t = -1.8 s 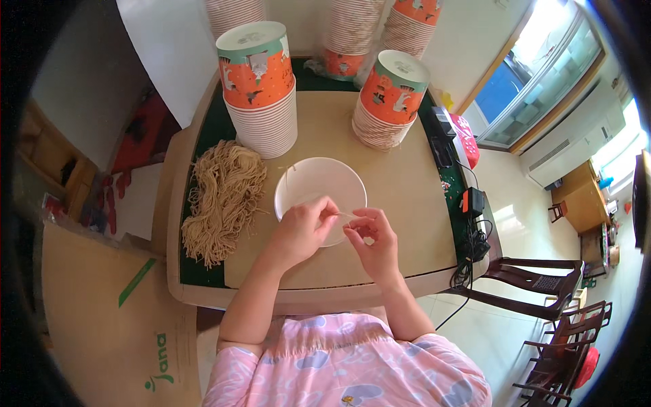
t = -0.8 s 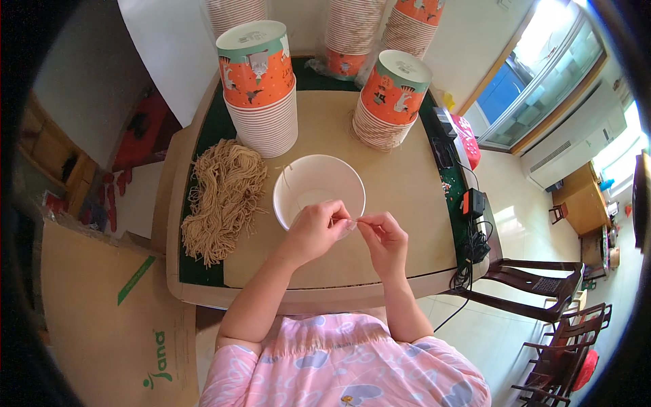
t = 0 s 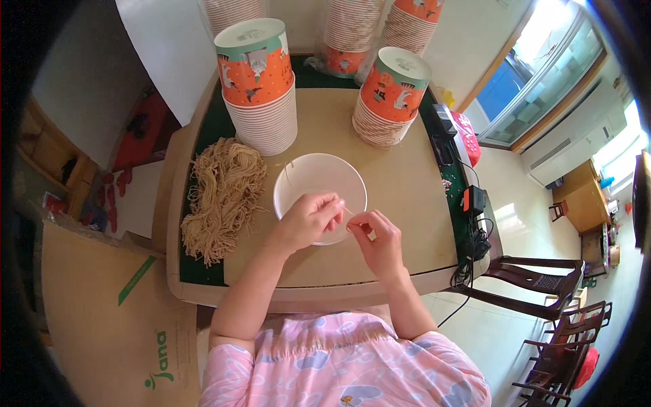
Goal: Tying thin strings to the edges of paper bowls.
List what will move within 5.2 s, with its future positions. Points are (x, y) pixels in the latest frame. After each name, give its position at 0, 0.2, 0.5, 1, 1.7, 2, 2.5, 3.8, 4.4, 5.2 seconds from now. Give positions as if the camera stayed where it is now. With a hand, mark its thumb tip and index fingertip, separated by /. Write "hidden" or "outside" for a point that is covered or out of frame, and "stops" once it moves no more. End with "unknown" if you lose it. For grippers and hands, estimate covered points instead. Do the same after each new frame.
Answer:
thin tan string: (348, 212) (349, 219) (348, 217) (341, 226) (349, 229) (346, 229) (343, 228) (329, 228) stops
left hand: (343, 202)/(340, 219) (347, 192)/(344, 207) (348, 206)/(337, 228) (345, 223)/(342, 230) (344, 239)/(342, 238) (343, 236)/(341, 234) (338, 231)/(341, 227) (324, 222)/(325, 221) (326, 232)/(327, 224) (317, 231)/(321, 217)
right hand: (352, 226)/(354, 223) (355, 224)/(356, 223) (351, 226)/(355, 222) (341, 234)/(344, 231) (354, 227)/(351, 228) (350, 234)/(344, 229) (348, 231)/(345, 228) (336, 234)/(337, 226) stops

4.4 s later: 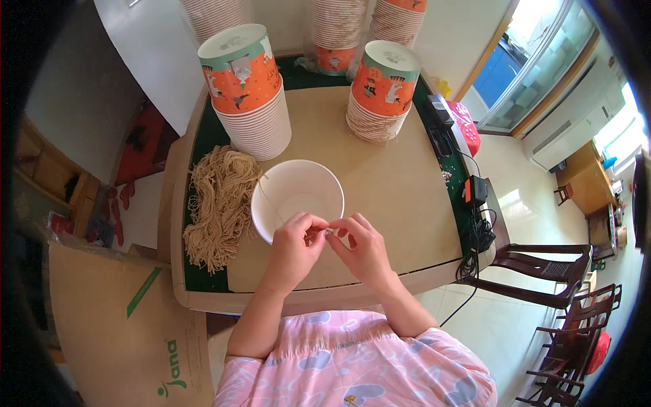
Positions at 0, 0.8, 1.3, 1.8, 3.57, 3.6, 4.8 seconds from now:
orange and green paper bowl: (297, 201) (297, 201) (297, 201) (297, 201) (307, 225) (307, 226) (379, 66)
thin tan string: (327, 231) (323, 229) (322, 229) (328, 225) (356, 217) (358, 218) hidden
left hand: (324, 233)/(324, 226) (314, 233)/(318, 219) (317, 223)/(316, 224) (324, 228)/(319, 228) (282, 198)/(280, 198) (283, 199)/(281, 199) (161, 378)/(185, 373)
right hand: (332, 235)/(334, 228) (328, 234)/(331, 230) (328, 234)/(330, 233) (334, 227)/(337, 222) (335, 199)/(334, 195) (336, 201)/(334, 198) (404, 75)/(403, 69)

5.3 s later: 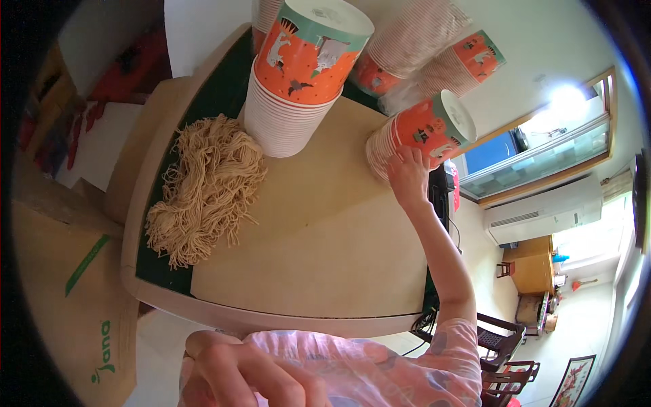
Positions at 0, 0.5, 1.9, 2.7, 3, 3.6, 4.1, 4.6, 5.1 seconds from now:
orange and green paper bowl: (310, 53) (310, 53) (310, 53) (308, 50) (317, 22) (312, 9) (352, 93) (338, 237) (331, 237)
left hand: outside outside (238, 171)/(238, 164) (253, 78)/(251, 84) (253, 55)/(248, 63) outside/(245, 2) (187, 103)/(197, 80) (225, 246)/(222, 245) (255, 315)/(252, 313)
right hand: (394, 165)/(394, 158) (434, 131)/(447, 115) (381, 122)/(382, 107) (342, 84)/(339, 92) (357, 64)/(356, 70) (369, 42)/(357, 53) (459, 140)/(449, 133) (355, 278)/(360, 271) (291, 331)/(280, 322)

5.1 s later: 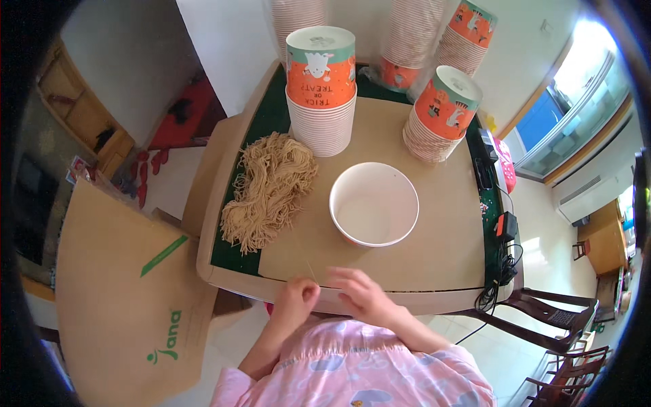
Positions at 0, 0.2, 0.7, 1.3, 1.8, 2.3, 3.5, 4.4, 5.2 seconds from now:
orange and green paper bowl: (373, 205) (373, 205) (373, 205) (373, 205) (373, 205) (351, 203) (360, 209) (360, 209) (366, 207)
thin tan string: (310, 271) (304, 287) (314, 264) (331, 269) (368, 290) (359, 281) (361, 263) (368, 284) (358, 279)
left hand: (316, 290)/(313, 289) (318, 310)/(314, 306) (323, 293)/(321, 289) (295, 254)/(293, 243) (329, 233)/(340, 220) (364, 248)/(373, 235) (366, 267)/(353, 275) (366, 271)/(365, 270) (369, 242)/(377, 237)
right hand: (344, 297)/(331, 284) (321, 308)/(307, 294) (330, 295)/(329, 286) (382, 294)/(381, 292) (392, 285)/(389, 291) (370, 249)/(363, 248) (365, 279)/(370, 275) (373, 272)/(372, 270) (374, 252)/(374, 252)

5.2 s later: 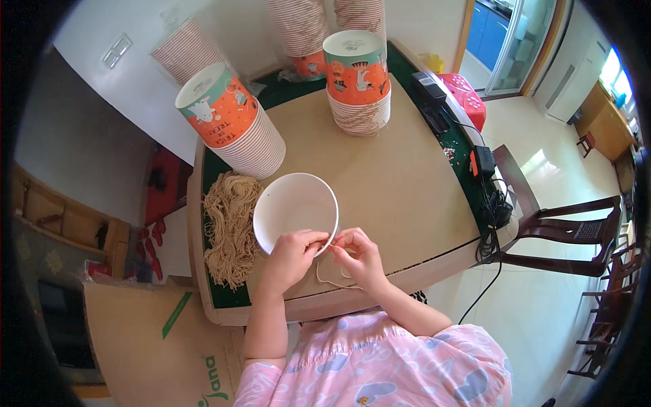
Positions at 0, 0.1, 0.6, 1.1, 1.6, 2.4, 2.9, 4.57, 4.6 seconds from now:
orange and green paper bowl: (295, 215) (295, 214) (280, 245) stops
thin tan string: (325, 281) (326, 281) (317, 279) (321, 284) (327, 259) (331, 261) (338, 234) (334, 257) (334, 257)
left hand: (320, 244)/(328, 235) (322, 243)/(329, 236) (323, 240)/(323, 239) (327, 239)/(318, 211) (325, 215)/(334, 210) (347, 219)/(347, 227) (339, 217)/(341, 220) (330, 256)/(329, 253) (330, 256)/(328, 253)
right hand: (334, 249)/(336, 248) (334, 247)/(336, 247) (346, 242)/(343, 225) (334, 235)/(322, 210) (344, 222)/(341, 216) (339, 236)/(336, 233) (346, 227)/(345, 222) (342, 254)/(348, 229) (342, 254)/(349, 229)

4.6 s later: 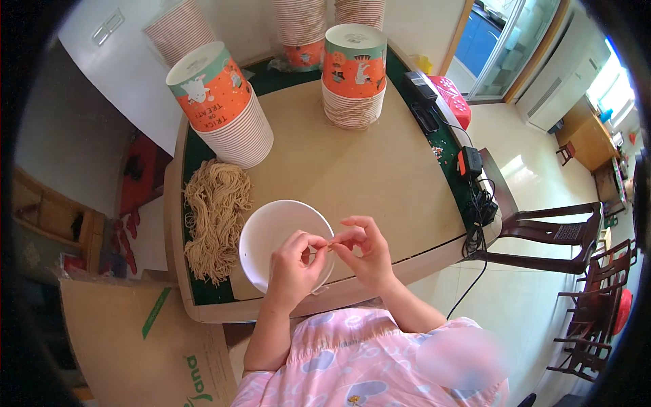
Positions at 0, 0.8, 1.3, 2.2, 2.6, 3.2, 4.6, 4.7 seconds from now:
thin tan string: (328, 250) (330, 245) (322, 247) (319, 246) (320, 247) (320, 244) (316, 238) (317, 238)
left hand: (324, 249)/(322, 246) (327, 248)/(324, 245) (315, 249)/(313, 247) (318, 247)/(316, 237) (318, 247)/(318, 241) (314, 245)/(316, 239) (314, 236)/(312, 238) (315, 236)/(313, 238)
right hand: (335, 247)/(343, 222) (336, 245)/(347, 219) (328, 251)/(329, 238) (327, 244)/(327, 226) (327, 245)/(328, 227) (325, 246)/(329, 242) stops

